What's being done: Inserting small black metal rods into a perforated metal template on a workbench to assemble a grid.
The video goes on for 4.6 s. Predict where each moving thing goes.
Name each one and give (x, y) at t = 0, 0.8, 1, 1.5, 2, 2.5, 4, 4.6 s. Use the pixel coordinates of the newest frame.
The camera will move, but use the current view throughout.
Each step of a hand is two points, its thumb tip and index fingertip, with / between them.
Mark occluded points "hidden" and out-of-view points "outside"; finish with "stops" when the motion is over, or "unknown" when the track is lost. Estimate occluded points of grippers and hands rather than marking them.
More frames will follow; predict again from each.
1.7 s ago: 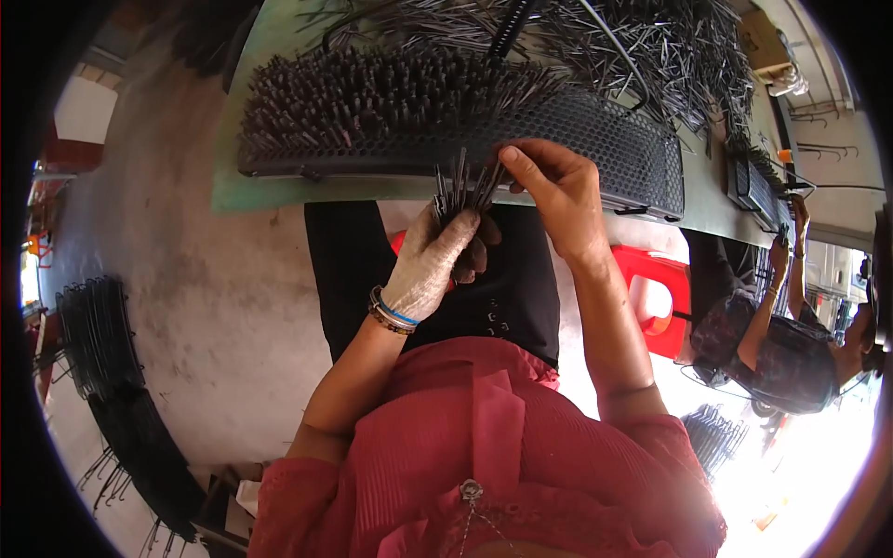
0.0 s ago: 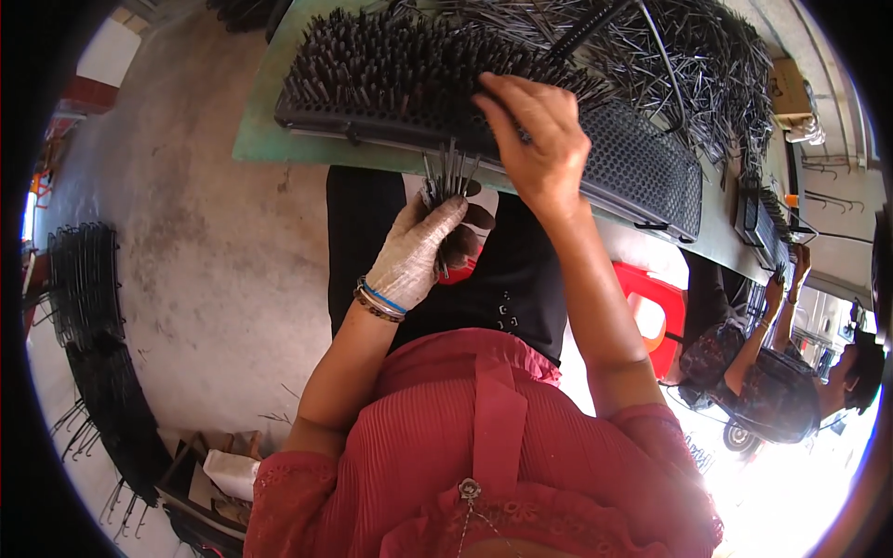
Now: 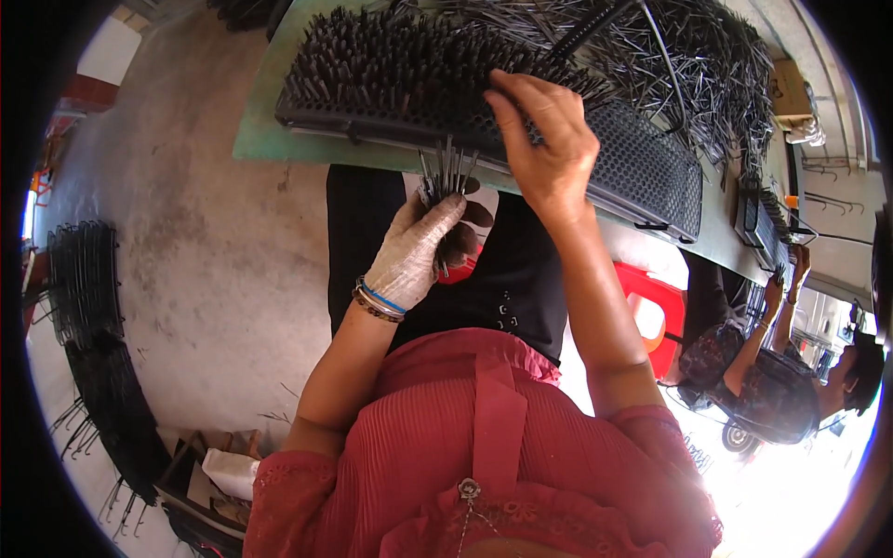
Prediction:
bunch of small black metal rods: (446, 193) (399, 192) (388, 194) (390, 192) (393, 197) (397, 198) (409, 198) (413, 197)
few small black metal rods: hidden (450, 90) (430, 87) (407, 87) (410, 81) (394, 89) (393, 84) (401, 85)
left hand: (455, 196)/(468, 193) (421, 189)/(435, 182) (408, 191)/(422, 182) (408, 191)/(424, 184) (412, 200)/(429, 192) (415, 202)/(431, 194) (426, 203)/(444, 193) (427, 199)/(447, 193)
right hand: (489, 100)/(497, 77) (465, 70)/(471, 61) (444, 60)/(456, 49) (419, 76)/(429, 52) (422, 75)/(432, 52) (403, 92)/(404, 64) (408, 87)/(402, 71) (413, 82)/(416, 71)

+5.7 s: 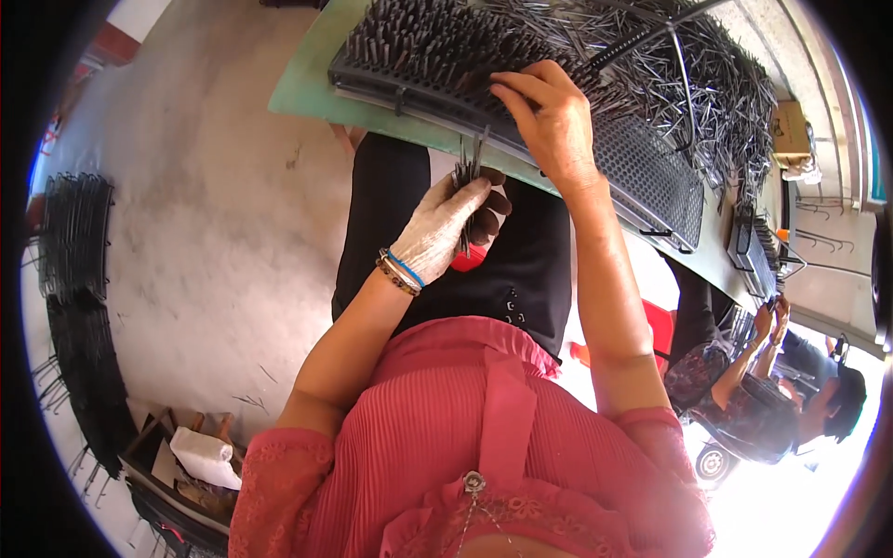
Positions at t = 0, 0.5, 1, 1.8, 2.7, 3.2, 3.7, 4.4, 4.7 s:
bunch of small black metal rods: (466, 179) (496, 174) (485, 166) (483, 175) (485, 176) (480, 181) (500, 177) (488, 189) (485, 186)
small black metal rod: hidden (524, 148) (536, 94) (529, 98) hidden hidden hidden hidden hidden
small black metal rod: hidden hidden hidden hidden (528, 137) (492, 82) hidden hidden hidden
small black metal rod: hidden hidden hidden hidden hidden hidden (504, 158) (525, 87) (520, 90)
left hand: (483, 180)/(498, 183) (510, 177)/(522, 188) (496, 165)/(506, 177) (496, 180)/(508, 187) (502, 181)/(513, 185) (488, 181)/(500, 190) (514, 191)/(527, 197) (495, 192)/(513, 196) (493, 192)/(510, 196)
right hand: (503, 92)/(503, 77) (521, 153)/(518, 148) (546, 95)/(558, 76) (534, 105)/(539, 85) (532, 124)/(529, 117) (497, 95)/(506, 70) (500, 146)/(501, 146) (532, 77)/(536, 70) (528, 85)/(534, 76)

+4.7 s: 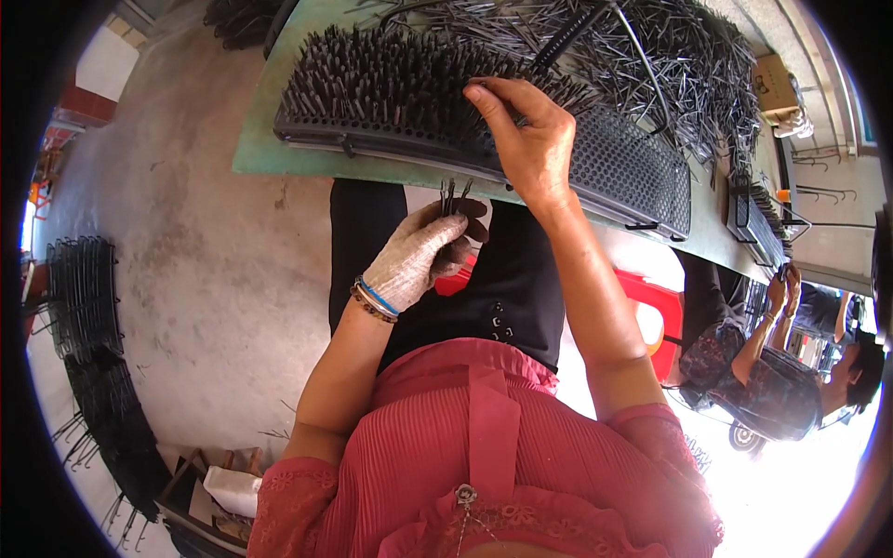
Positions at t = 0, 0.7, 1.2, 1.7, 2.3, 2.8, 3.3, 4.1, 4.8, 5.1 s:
bunch of small black metal rods: (451, 208) (455, 195) (451, 189) (451, 199) (453, 201) (466, 190) hidden hidden hidden hidden
small black metal rod: hidden (471, 177) (498, 154) (474, 111) (458, 118) hidden hidden hidden hidden hidden
left hand: (458, 214)/(479, 212) (465, 203)/(485, 207) (459, 193)/(482, 195) (459, 206)/(477, 210) (461, 207)/(479, 213) (479, 202)/(501, 213) (497, 228)/(506, 224) (488, 227)/(498, 226) (418, 167)/(423, 152) (405, 104)/(395, 62)
right hand: (472, 96)/(477, 84) (459, 181)/(464, 166) (511, 127)/(511, 125) (481, 101)/(491, 89) (463, 125)/(473, 101) (473, 182)/(475, 167) (537, 93)/(540, 86) (484, 112)/(495, 96) (635, 155)/(643, 143) (675, 184)/(682, 183)

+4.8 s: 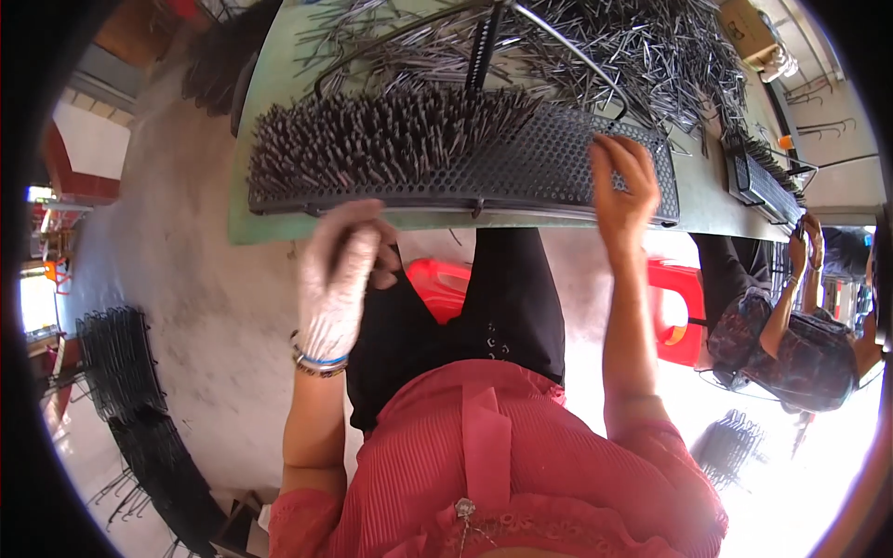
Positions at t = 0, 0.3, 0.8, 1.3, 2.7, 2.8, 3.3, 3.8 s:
black perforated metal template rack: (465, 156) (457, 163) (415, 170) (407, 184) stops
bunch of small black metal rods: hidden hidden hidden hidden (617, 78) (616, 81) (599, 83) (607, 51)
left hand: (368, 229)/(376, 210) (351, 169)/(332, 132) (284, 175)/(272, 149) (612, 84)/(607, 45) (599, 107)/(614, 84) (598, 111)/(614, 79) (591, 115)/(593, 93) (599, 62)/(594, 40)
right hand: (597, 151)/(602, 136) (658, 165)/(669, 161) (614, 175)/(629, 162) (633, 126)/(636, 119) (657, 128)/(660, 126) stops

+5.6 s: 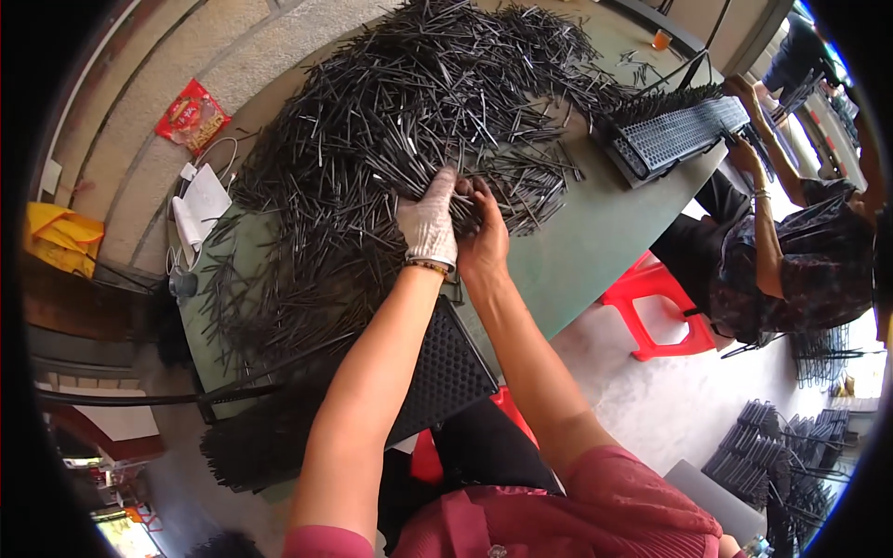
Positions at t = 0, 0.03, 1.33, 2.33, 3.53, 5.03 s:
bunch of small black metal rods: (430, 181) (427, 179) (420, 205) (442, 179) (445, 372) (359, 484)
left hand: (452, 167)/(442, 166) (449, 166)/(441, 166) (444, 202)/(424, 184) (468, 171)/(438, 159) (459, 378)/(474, 360) (369, 485)/(373, 476)
right hand: (485, 192)/(473, 177) (479, 194)/(470, 179) (528, 86)/(521, 103) (483, 180)/(462, 176) (474, 297)/(469, 309) (299, 401)/(292, 384)

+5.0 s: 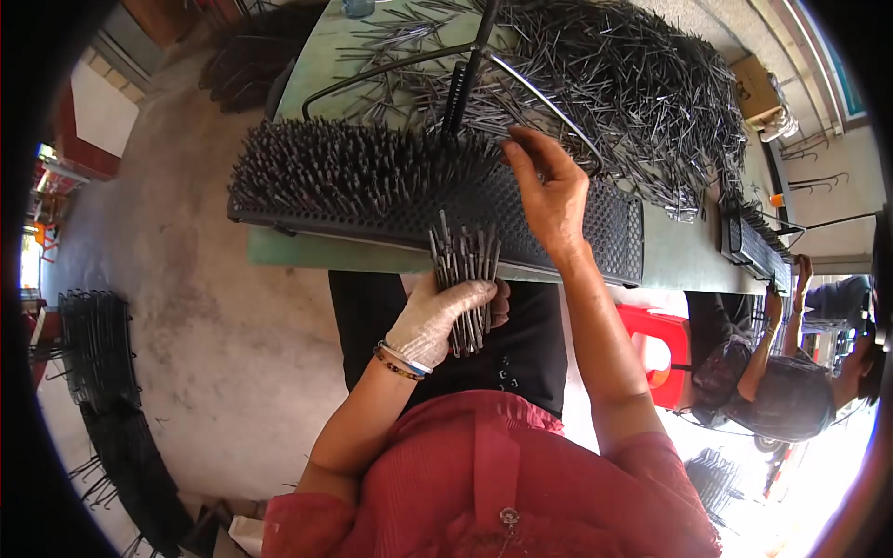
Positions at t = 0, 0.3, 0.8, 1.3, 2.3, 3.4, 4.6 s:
small black metal rod: hidden hidden (498, 256) (543, 179) (509, 150) (502, 145) hidden
right hand: (508, 151)/(512, 134) (488, 169)/(490, 153) (502, 235)/(501, 236) (564, 153)/(558, 148) (519, 145)/(518, 134) (508, 154)/(510, 133) (543, 166)/(543, 158)

